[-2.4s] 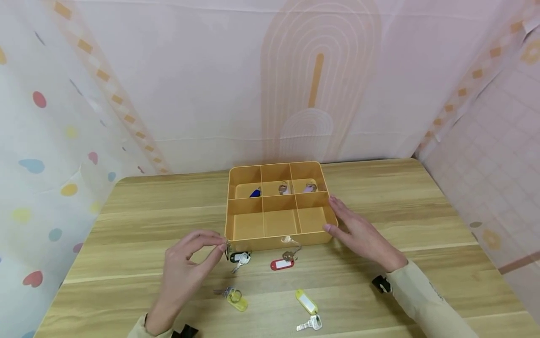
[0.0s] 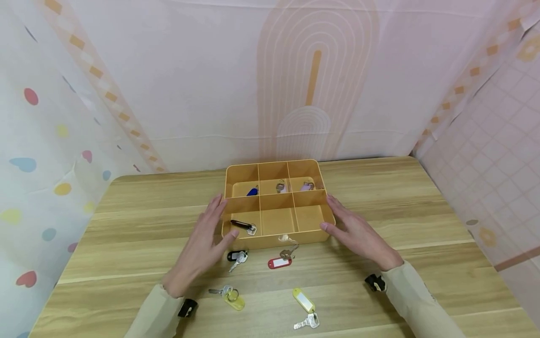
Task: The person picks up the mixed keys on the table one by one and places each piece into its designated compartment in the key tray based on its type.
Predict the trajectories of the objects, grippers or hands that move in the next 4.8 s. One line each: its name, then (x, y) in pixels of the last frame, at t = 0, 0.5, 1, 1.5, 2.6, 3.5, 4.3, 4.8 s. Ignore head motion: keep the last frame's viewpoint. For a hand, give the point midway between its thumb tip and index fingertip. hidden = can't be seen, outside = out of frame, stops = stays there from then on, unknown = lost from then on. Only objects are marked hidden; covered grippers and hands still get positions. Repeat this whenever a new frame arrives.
key with black tag: (238, 257) (238, 257) (238, 257) (238, 257) (237, 270) (239, 272) (236, 272) (246, 268)
left hand: (221, 214) (214, 229) (212, 243) (215, 255) (229, 269) (235, 273) (233, 274) (232, 263)

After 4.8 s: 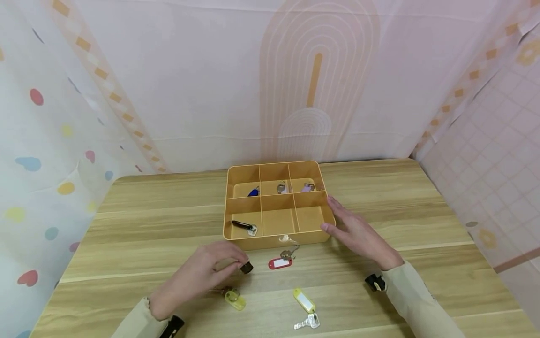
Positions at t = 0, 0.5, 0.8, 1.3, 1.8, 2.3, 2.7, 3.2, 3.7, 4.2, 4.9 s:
key with black tag: (246, 268) (242, 251) (244, 243) (243, 224) stops
left hand: (232, 263) (227, 247) (228, 236) (228, 219) (228, 217) (229, 220) (230, 219) (231, 216) (225, 210) (223, 212) unknown

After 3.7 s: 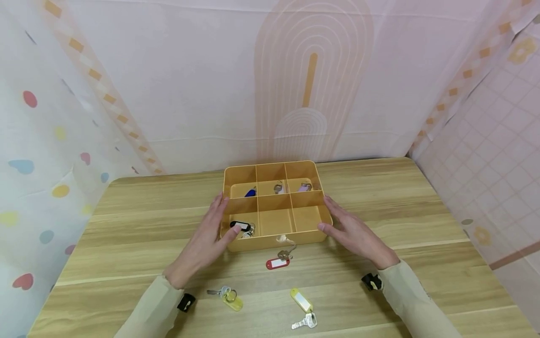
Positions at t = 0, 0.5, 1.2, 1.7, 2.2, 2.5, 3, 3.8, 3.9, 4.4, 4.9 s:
key with red tag: (280, 261) (280, 261) (280, 261) (280, 261) (279, 261) (278, 261) (278, 262) (278, 266) (280, 266) (289, 263) (295, 252)
right hand: (309, 209) (310, 211) (296, 241) (279, 255) (274, 256) (274, 257) (271, 260) (275, 261) (276, 259) (282, 253) (285, 247)

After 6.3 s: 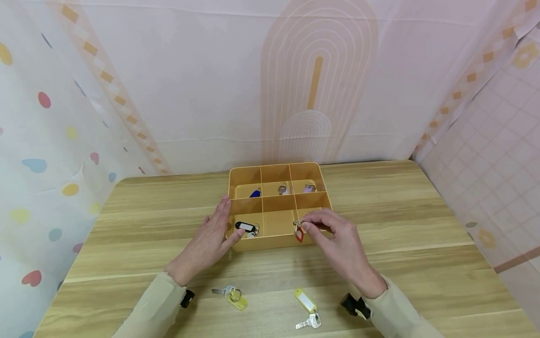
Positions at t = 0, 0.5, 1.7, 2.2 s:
key with red tag: (299, 232) (294, 223) (284, 218) hidden
right hand: (289, 224) (284, 215) (273, 209) unknown

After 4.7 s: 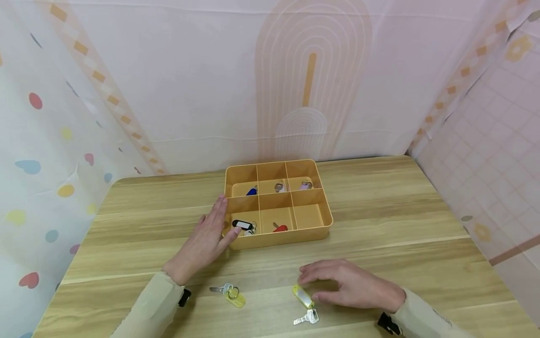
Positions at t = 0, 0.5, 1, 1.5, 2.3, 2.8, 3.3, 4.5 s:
key with yellow white-label tag: (305, 304) (307, 304) (312, 296) (315, 294) (314, 287) (318, 278) (321, 253) (314, 205)
right hand: (293, 290) (293, 305) (301, 296) (303, 296) (306, 290) (308, 274) (310, 247) (303, 199)

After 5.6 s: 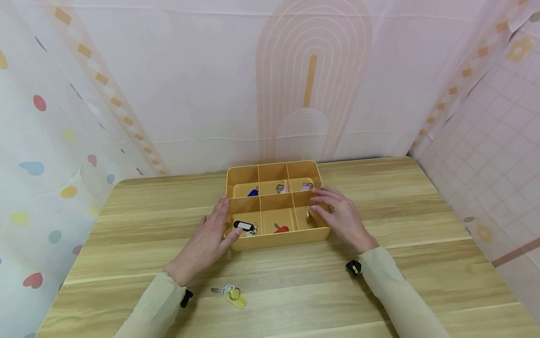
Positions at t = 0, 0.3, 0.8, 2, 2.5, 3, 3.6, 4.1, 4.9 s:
key with plain yellow tag: (234, 295) (234, 295) (234, 295) (234, 295) (234, 295) (235, 297) (231, 300) (235, 294) (262, 265)
right hand: (298, 204) (303, 201) (314, 208) unknown

